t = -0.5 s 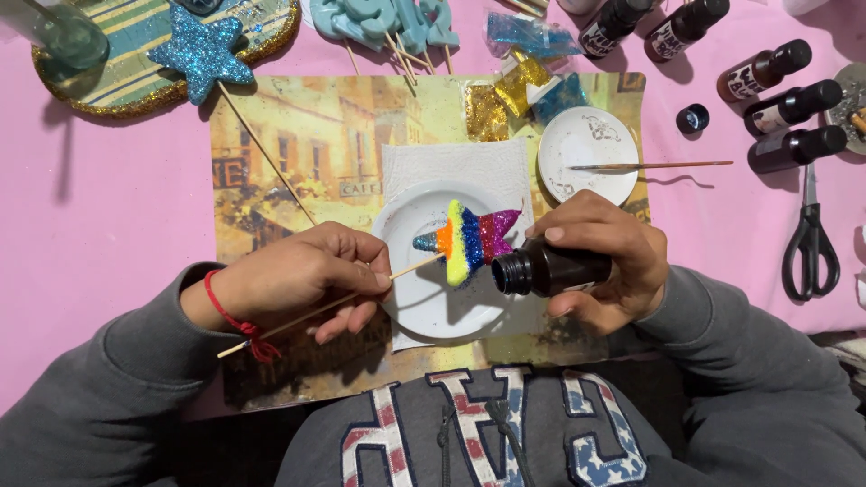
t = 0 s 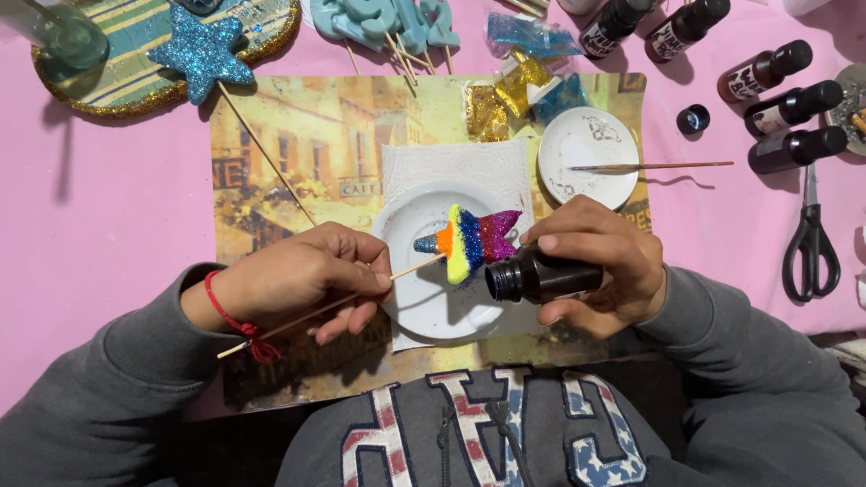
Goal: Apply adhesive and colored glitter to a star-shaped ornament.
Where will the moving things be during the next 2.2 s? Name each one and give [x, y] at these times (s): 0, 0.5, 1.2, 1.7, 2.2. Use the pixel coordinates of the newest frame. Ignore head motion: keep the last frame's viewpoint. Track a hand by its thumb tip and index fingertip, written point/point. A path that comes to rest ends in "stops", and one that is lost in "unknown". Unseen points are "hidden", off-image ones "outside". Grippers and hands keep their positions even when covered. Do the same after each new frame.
multicolored glitter star on a stick: [467, 242] [467, 244] [458, 218] [458, 209] [451, 202]
open dark glitter bottle: [545, 275] [551, 270] [575, 245] stops
left hand: [382, 284]/[376, 299] [382, 287]/[375, 303] [359, 270]/[354, 283] [360, 253]/[354, 256] [361, 253]/[353, 251]
right hand: [538, 314]/[535, 247] [547, 308]/[542, 238] [580, 287]/[574, 211] stops

